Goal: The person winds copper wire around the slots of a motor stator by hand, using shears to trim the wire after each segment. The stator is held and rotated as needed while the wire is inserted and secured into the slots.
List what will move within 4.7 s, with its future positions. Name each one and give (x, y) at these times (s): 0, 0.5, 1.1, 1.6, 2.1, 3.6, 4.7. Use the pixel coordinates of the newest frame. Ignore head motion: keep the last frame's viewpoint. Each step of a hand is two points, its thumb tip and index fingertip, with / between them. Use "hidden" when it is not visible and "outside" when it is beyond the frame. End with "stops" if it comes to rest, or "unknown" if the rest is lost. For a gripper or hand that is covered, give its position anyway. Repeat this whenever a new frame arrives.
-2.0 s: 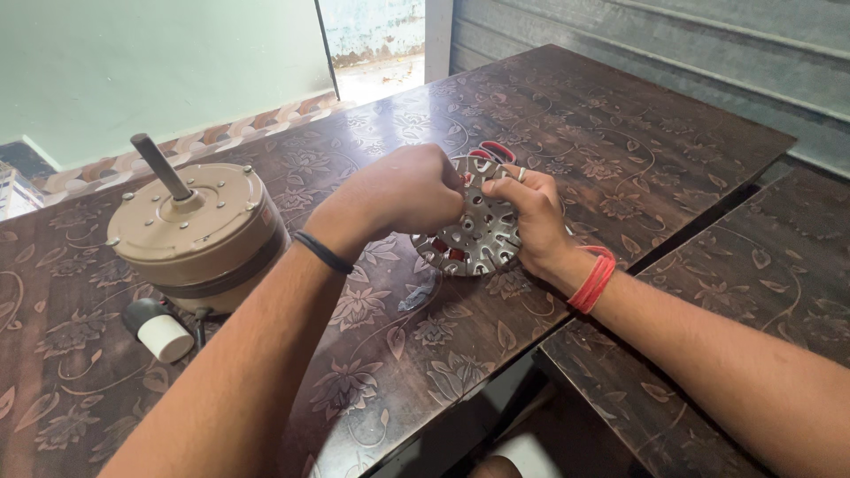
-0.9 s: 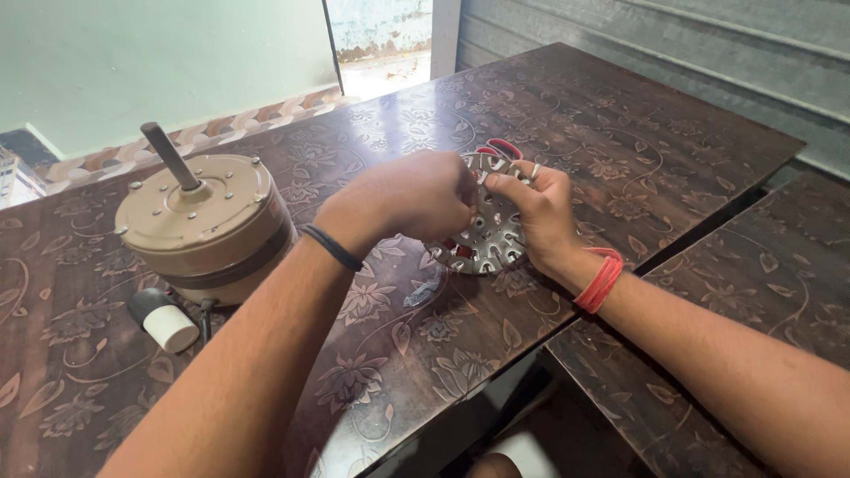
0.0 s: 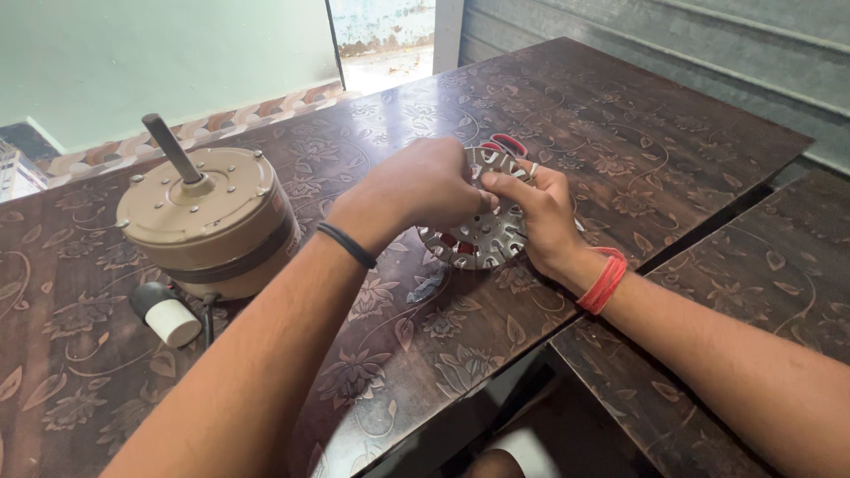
left hand: (485, 205)/(452, 211) (457, 192)/(448, 200) (452, 188)/(455, 200) (459, 196)/(465, 201) (442, 199)/(458, 214) (471, 150)/(462, 179) (485, 150)/(473, 153)
right hand: (493, 180)/(483, 175) (509, 177)/(496, 156) (491, 173)/(489, 168) (489, 177)/(484, 177) (485, 176)/(480, 180) (507, 181)/(488, 174) (513, 172)/(514, 143)

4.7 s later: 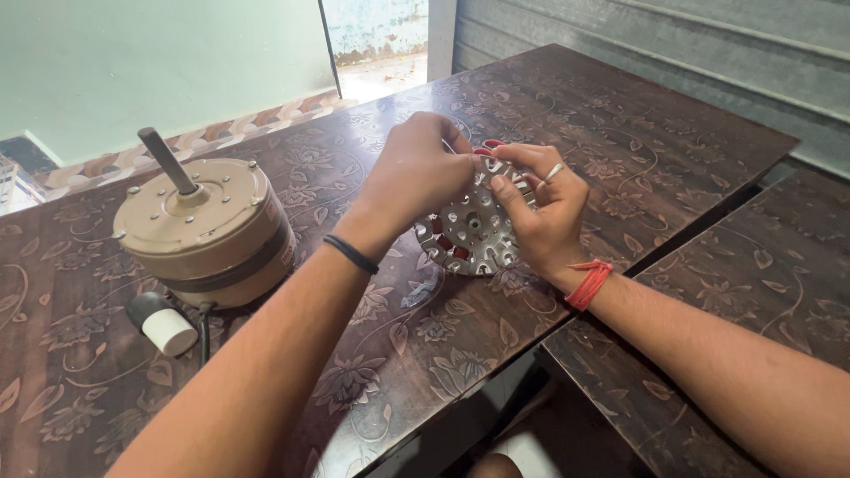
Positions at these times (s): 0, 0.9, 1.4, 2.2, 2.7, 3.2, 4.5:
thin copper wire: hidden hidden (474, 209) (470, 214) (469, 215) (467, 229) (461, 198)
left hand: (470, 159)/(460, 162) (466, 191)/(447, 195) (457, 207)/(465, 218) (446, 214)/(460, 221) (439, 214)/(458, 220) (433, 229)/(454, 237) (446, 241)/(445, 251)
right hand: (498, 180)/(498, 152) (496, 183)/(484, 180) (491, 187)/(488, 184) (481, 184)/(479, 190) (484, 181)/(479, 184) (476, 184)/(476, 189) (474, 180)/(477, 188)

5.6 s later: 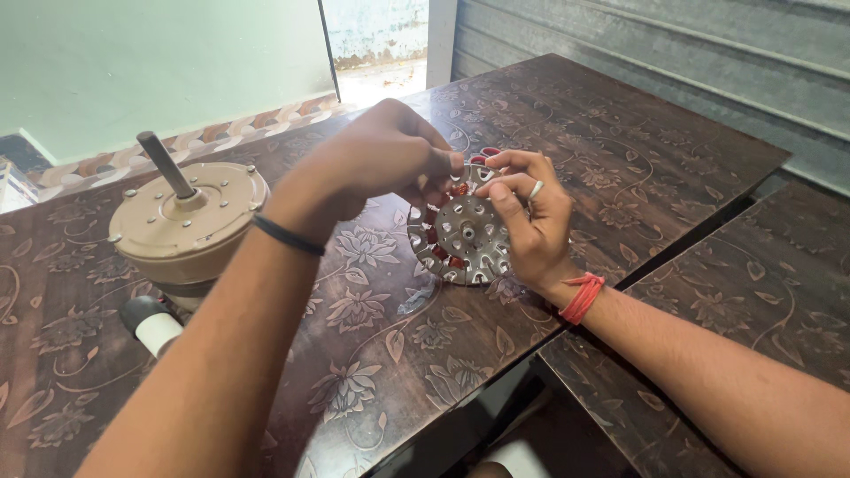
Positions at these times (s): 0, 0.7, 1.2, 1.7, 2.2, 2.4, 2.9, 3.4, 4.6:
thin copper wire: (470, 167) (482, 164) (478, 165) (477, 169) (481, 173) (479, 174) (468, 230) (458, 287) (435, 294)
left hand: (459, 162)/(452, 180) (473, 159)/(458, 189) (470, 154)/(463, 155) (462, 160)/(463, 159) (468, 170)/(462, 170) (465, 174)/(460, 174) (470, 178)/(458, 177) (454, 210)/(440, 219) (445, 224)/(456, 241)
right hand: (498, 189)/(482, 196) (505, 174)/(513, 153) (484, 188)/(494, 160) (485, 189)/(487, 164) (496, 185)/(485, 179) (495, 189)/(485, 182) (492, 187)/(483, 193) (487, 194)/(477, 187) (489, 190)/(484, 185)

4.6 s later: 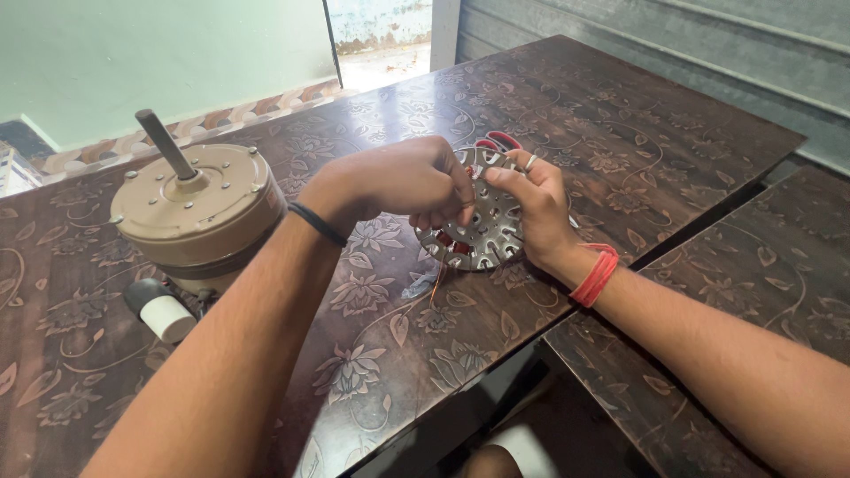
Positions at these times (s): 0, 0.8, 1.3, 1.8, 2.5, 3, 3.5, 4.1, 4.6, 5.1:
thin copper wire: (438, 279) (443, 278) (456, 280) hidden hidden hidden (490, 271) (478, 276) stops
left hand: (450, 207)/(460, 225) (449, 208)/(464, 223) (456, 225)/(436, 233) (607, 466)/(519, 419) outside/(507, 470) outside/(504, 449) (474, 151)/(472, 111) (473, 173)/(481, 143) (474, 173)/(482, 156) (471, 175)/(477, 149)
right hand: (495, 172)/(490, 167) (493, 171)/(487, 173) (484, 174)/(480, 176) (489, 173)/(485, 174) (488, 172)/(482, 173) (490, 173)/(483, 175) (502, 173)/(494, 168) (493, 172)/(482, 170) (500, 169)/(492, 164) (548, 127)/(504, 146)

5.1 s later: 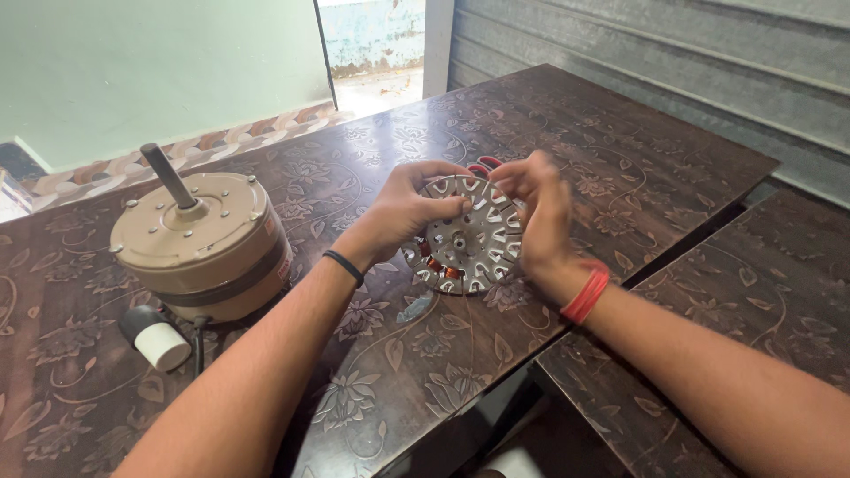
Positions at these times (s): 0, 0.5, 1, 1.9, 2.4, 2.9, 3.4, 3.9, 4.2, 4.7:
red and black scissors: (489, 169) (508, 184) (558, 77) (553, 93) (620, 193) (607, 151) (548, 168) (530, 175) (517, 176) (501, 176)
thin copper wire: (473, 297) (474, 297) (476, 300) (480, 305) (475, 306) (472, 313) stops
left hand: (468, 205)/(473, 180) (449, 187)/(459, 193) (463, 198)/(463, 205) (461, 202)/(464, 209) (454, 204)/(459, 211) (458, 203)/(459, 204) (448, 203)/(457, 181) stops
right hand: (540, 160)/(499, 177) (543, 217)/(538, 208) (536, 139)/(532, 142) (491, 168)/(497, 158) (502, 193)/(509, 193) (515, 170)/(521, 167) (509, 175)/(503, 174) (494, 180)/(478, 183) (485, 180)/(470, 182) (482, 186)/(467, 192)

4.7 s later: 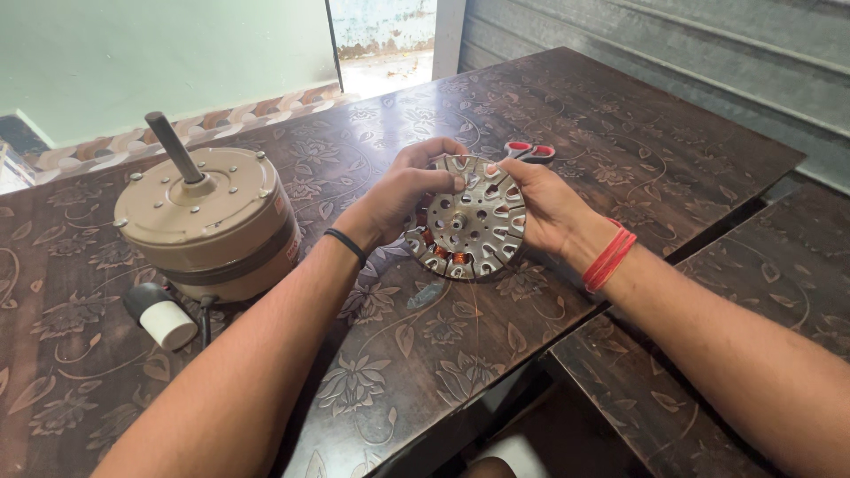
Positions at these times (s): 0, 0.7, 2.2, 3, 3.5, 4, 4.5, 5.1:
red and black scissors: (521, 155) (513, 157) (549, 132) (496, 149) stops
thin copper wire: (475, 300) (473, 305) (471, 303) (477, 309) (479, 310) (480, 317) (471, 201) (470, 140)
left hand: (459, 185)/(466, 163) (467, 189)/(474, 161) (467, 187)/(475, 161) (477, 190)/(486, 170) (452, 174)/(426, 180) (451, 250)/(436, 233) (460, 221)/(446, 241) (489, 141)/(478, 146)
right hand: (496, 167)/(480, 174) (496, 169)/(475, 175) (532, 171)/(533, 186) (534, 154)/(532, 151) (503, 201)/(481, 172) (500, 211)/(472, 198) (478, 207)/(482, 198) (488, 197)/(501, 183)

